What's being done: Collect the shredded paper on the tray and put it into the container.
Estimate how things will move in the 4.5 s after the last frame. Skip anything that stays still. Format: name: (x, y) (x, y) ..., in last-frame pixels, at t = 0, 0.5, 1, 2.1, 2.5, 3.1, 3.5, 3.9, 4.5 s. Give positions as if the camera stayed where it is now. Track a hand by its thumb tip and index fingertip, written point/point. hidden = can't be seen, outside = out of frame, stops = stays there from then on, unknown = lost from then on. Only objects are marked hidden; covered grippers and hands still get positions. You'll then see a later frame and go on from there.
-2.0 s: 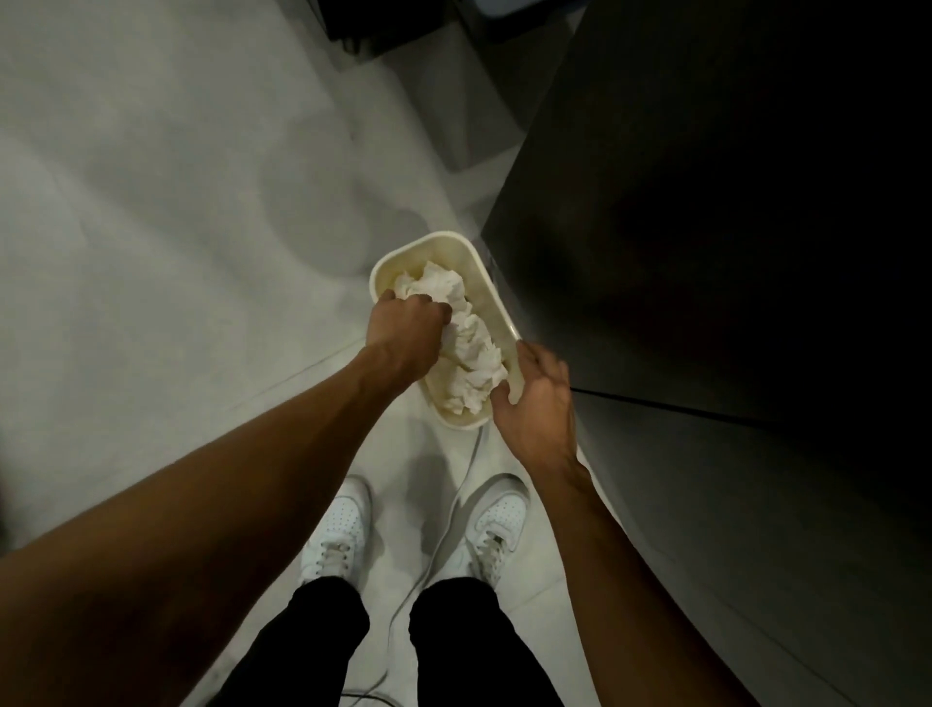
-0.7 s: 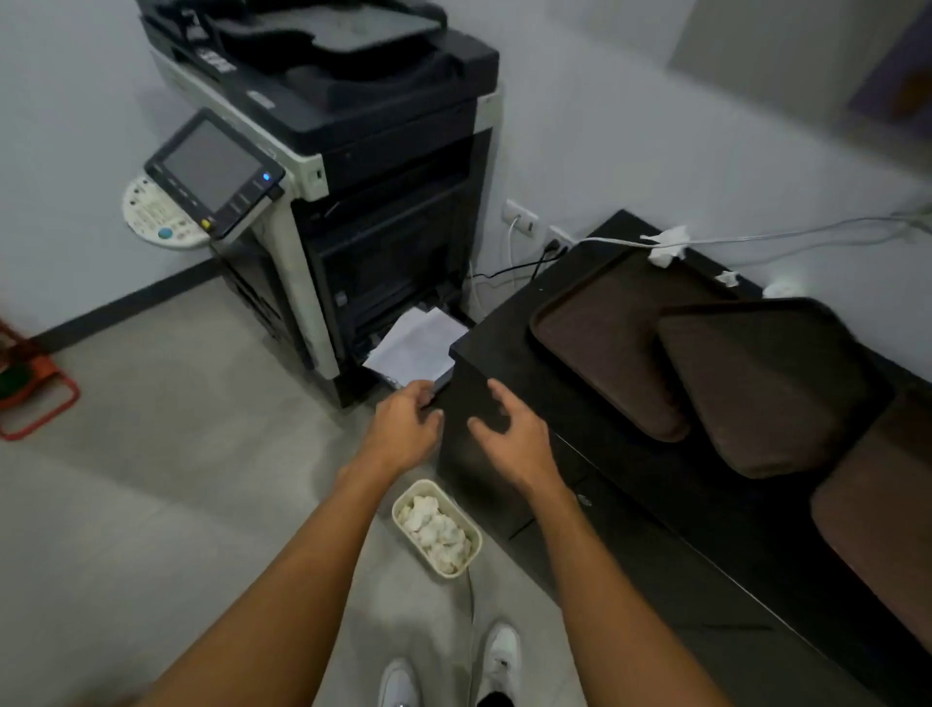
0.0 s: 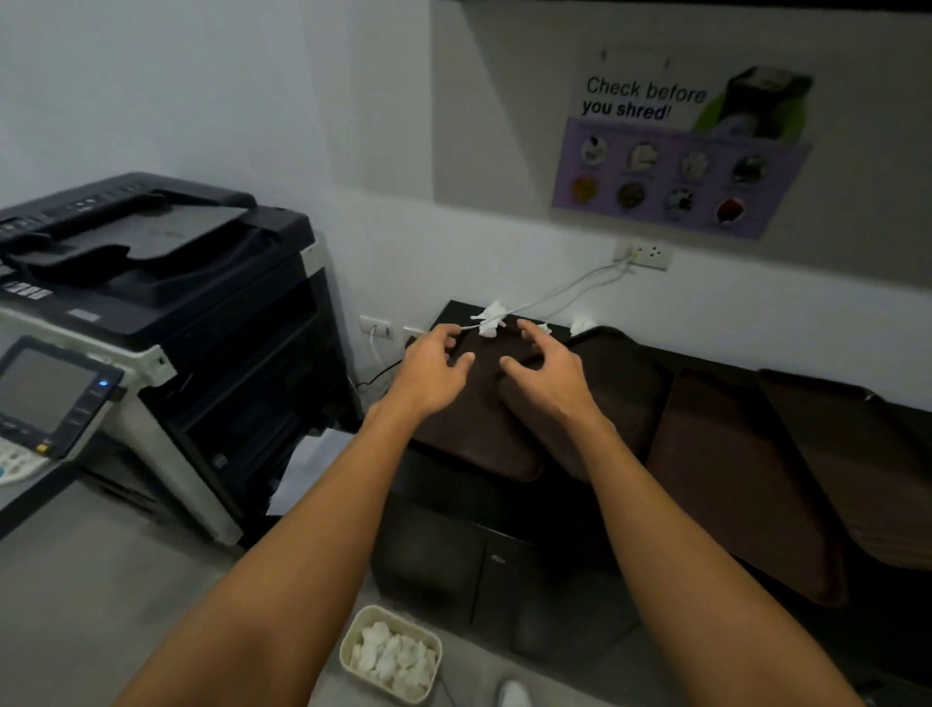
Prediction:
small white paper scrap: (545, 328) (545, 328) (545, 328) (548, 326) (556, 330) (512, 350) (446, 397) (364, 480) (345, 592)
round crumpled white paper wad: (582, 325) (582, 325) (579, 326) (589, 315) (592, 321) (553, 350) (492, 391) (412, 464) (377, 576)
left hand: (471, 355)/(458, 329) (521, 337)/(511, 324) (540, 334)/(534, 325) (548, 331)/(554, 322) (552, 328)/(556, 326) (513, 350)/(515, 345) (448, 399)/(450, 391) (364, 484)/(365, 465) (340, 592)/(343, 588)
right hand: (505, 360)/(519, 323) (551, 339)/(560, 319) (570, 331)/(575, 320) (589, 313)/(591, 305) (592, 318)/(595, 309) (554, 348)/(557, 337) (491, 393)/(495, 378) (411, 469)/(412, 450) (377, 576)/(374, 562)

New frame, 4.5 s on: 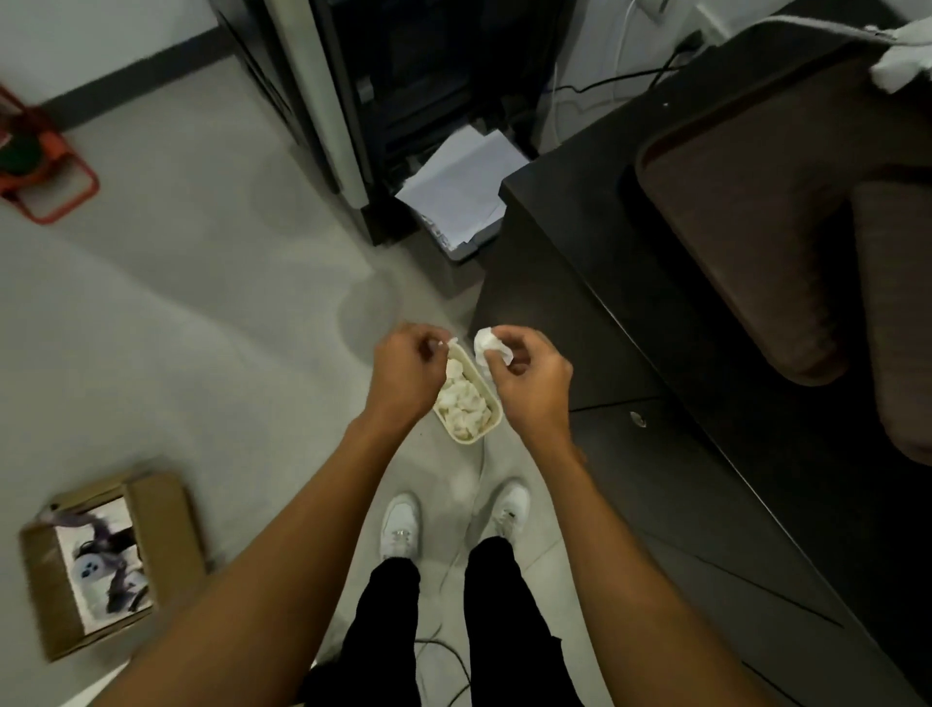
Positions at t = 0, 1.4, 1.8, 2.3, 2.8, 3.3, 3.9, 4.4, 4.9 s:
round crumpled white paper wad: (491, 350) (464, 406) hidden hidden hidden hidden hidden hidden hidden
left hand: (443, 342)/(448, 339) (436, 396)/(437, 391) (460, 398)/(465, 392) (452, 403)/(458, 393) (452, 377)/(454, 364) (495, 296)/(493, 268) outside outside outside
right hand: (494, 354)/(496, 336) (472, 408)/(469, 396) (480, 414)/(489, 392) (484, 416)/(490, 394) (469, 385)/(487, 359) (546, 327)/(575, 282) outside outside (899, 79)/outside

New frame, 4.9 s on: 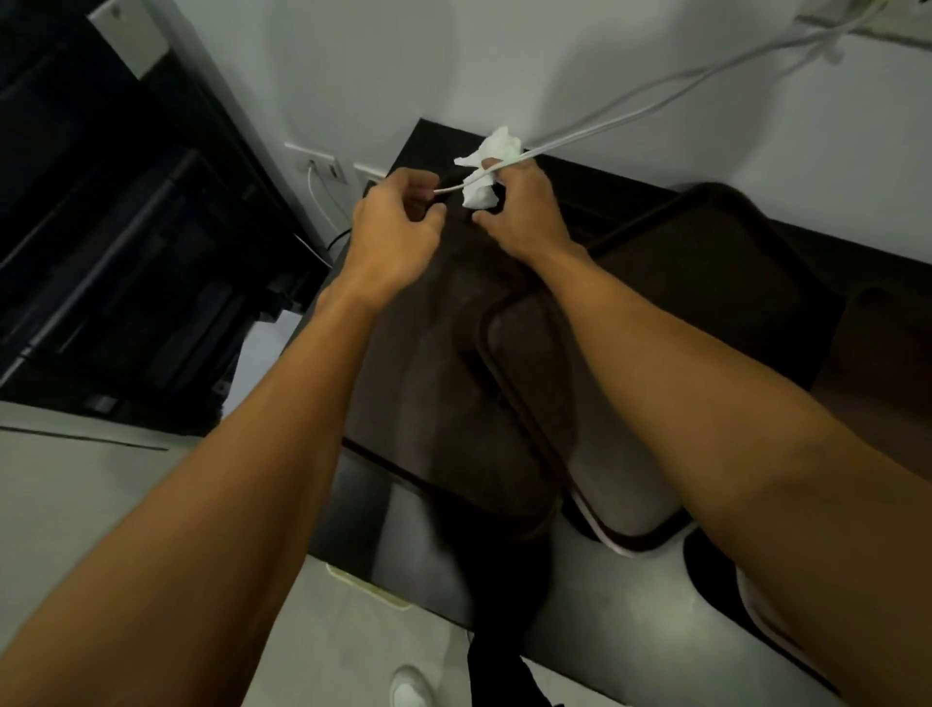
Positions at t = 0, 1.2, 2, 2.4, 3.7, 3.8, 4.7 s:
small crumpled white paper wad: (479, 192) (582, 191) (597, 200) (596, 241) (175, 628) (182, 640) (366, 562)
large crumpled white paper wad: (497, 147) (509, 147) (539, 153) (543, 220) (124, 604) (143, 612) (328, 578)
left hand: (441, 206)/(436, 179) (514, 182)/(511, 150) (539, 162)/(542, 145) (550, 229)/(554, 207) (102, 640)/(97, 616) (125, 644)/(118, 623) (326, 583)/(321, 575)
right hand: (476, 220)/(487, 173) (588, 201)/(595, 190) (605, 207)/(610, 196) (599, 251)/(607, 239) (176, 649)/(171, 637) (187, 656)/(183, 645) (364, 566)/(369, 557)

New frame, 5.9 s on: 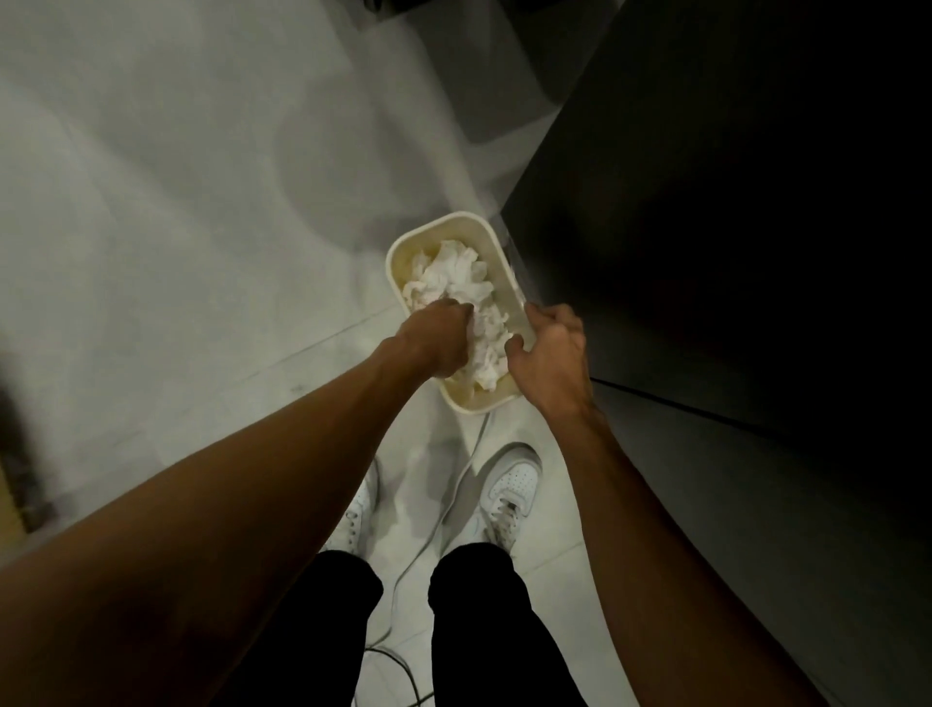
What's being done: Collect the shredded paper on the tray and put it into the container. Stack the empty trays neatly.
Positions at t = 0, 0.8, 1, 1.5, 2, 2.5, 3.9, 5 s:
left hand: (464, 347)/(468, 315) (484, 336)/(470, 295) (519, 334)/(501, 262) unknown
right hand: (516, 338)/(528, 307) (553, 347)/(600, 282) (620, 382)/(699, 283) unknown

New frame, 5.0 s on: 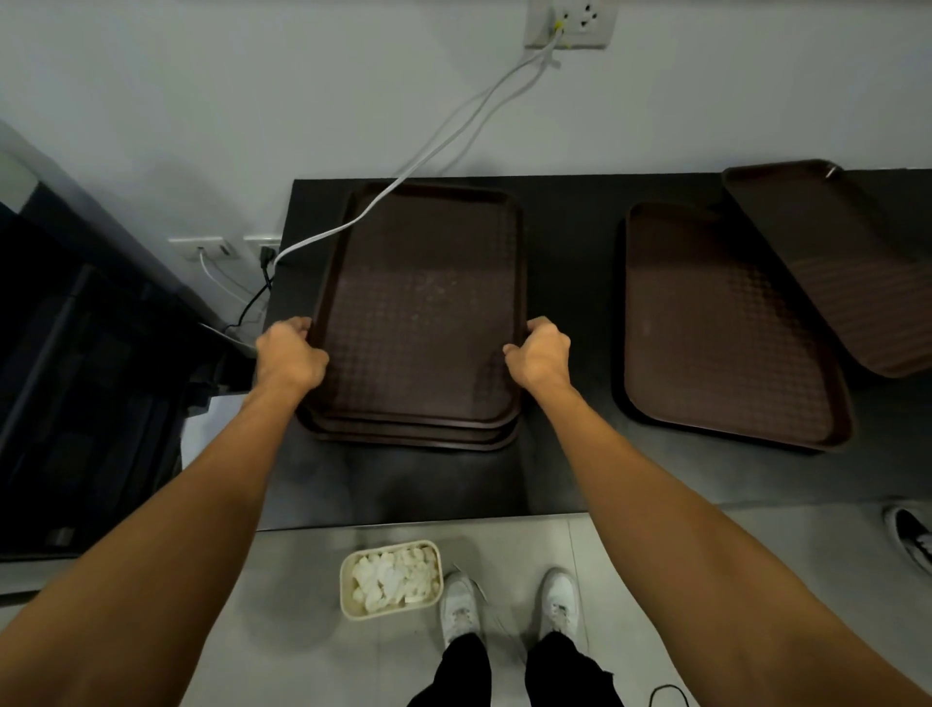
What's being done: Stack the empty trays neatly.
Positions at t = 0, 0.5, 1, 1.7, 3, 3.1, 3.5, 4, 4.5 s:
brown plastic tray: (422, 303) (455, 306) (453, 322) (484, 296) stops
brown plastic tray: (845, 265) (845, 265) (845, 265) (845, 265) (843, 265) (843, 266) (848, 282) (770, 285) (597, 288)
left hand: (313, 355)/(309, 328) (353, 343)/(342, 316) (346, 353)/(342, 323) (423, 307)/(410, 281) (820, 274)/(787, 266) (814, 279)/(787, 270) (782, 288)/(778, 267) (679, 291)/(661, 265) (479, 284)/(476, 264)
right hand: (509, 344)/(525, 329) (536, 355)/(549, 323) (551, 358)/(562, 337) (588, 317)/(598, 301) (908, 267)/outside (909, 268)/outside (919, 279)/outside (868, 292)/(884, 274) (722, 312)/(719, 286)

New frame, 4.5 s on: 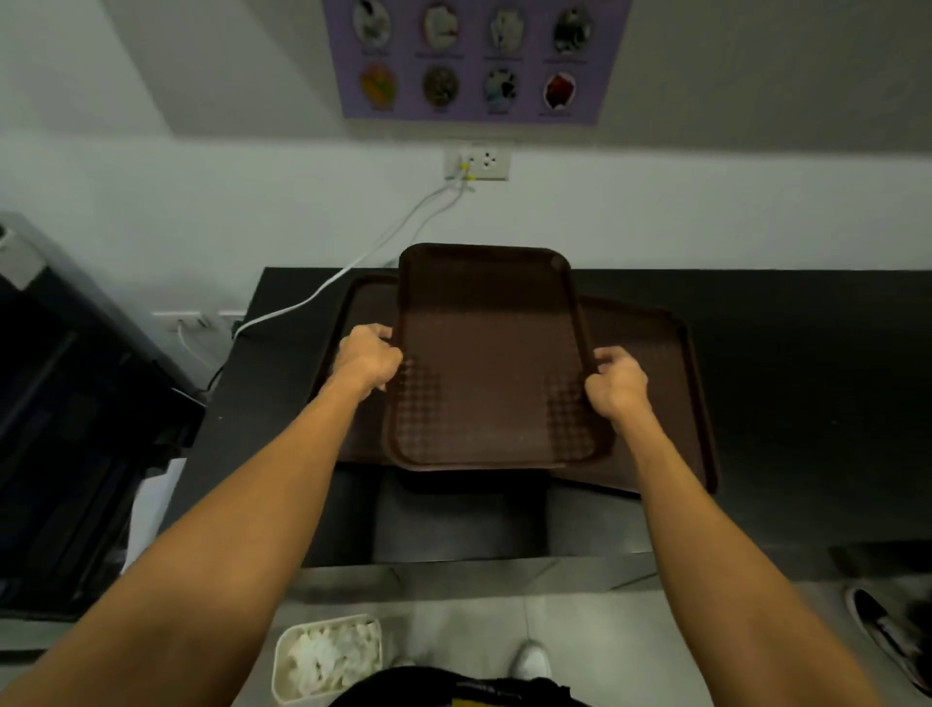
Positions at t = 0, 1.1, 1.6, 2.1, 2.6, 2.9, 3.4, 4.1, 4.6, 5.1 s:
brown plastic tray: (648, 394) (648, 394) (648, 394) (648, 394) (691, 368) (690, 369) (617, 355) (391, 353) (376, 334) (380, 335)
brown plastic tray: (492, 360) (398, 374) (406, 363) (406, 363) (406, 363) (406, 363) (406, 363) (406, 363) hidden hidden
left hand: (391, 355)/(393, 339) (313, 376)/(309, 355) (351, 358)/(343, 339) (530, 351)/(522, 341) (566, 380)/(530, 358) (554, 382)/(518, 363) (462, 378)/(453, 348) (318, 385)/(316, 356) (323, 361)/(317, 340) (317, 375)/(314, 360)
right hand: (592, 381)/(592, 360) (488, 400)/(493, 378) (484, 386)/(500, 363) (610, 374)/(623, 362) (668, 409)/(705, 386) (668, 409)/(700, 381) (617, 390)/(650, 360) (468, 391)/(501, 354) (459, 381)/(494, 344) (476, 386)/(499, 359)

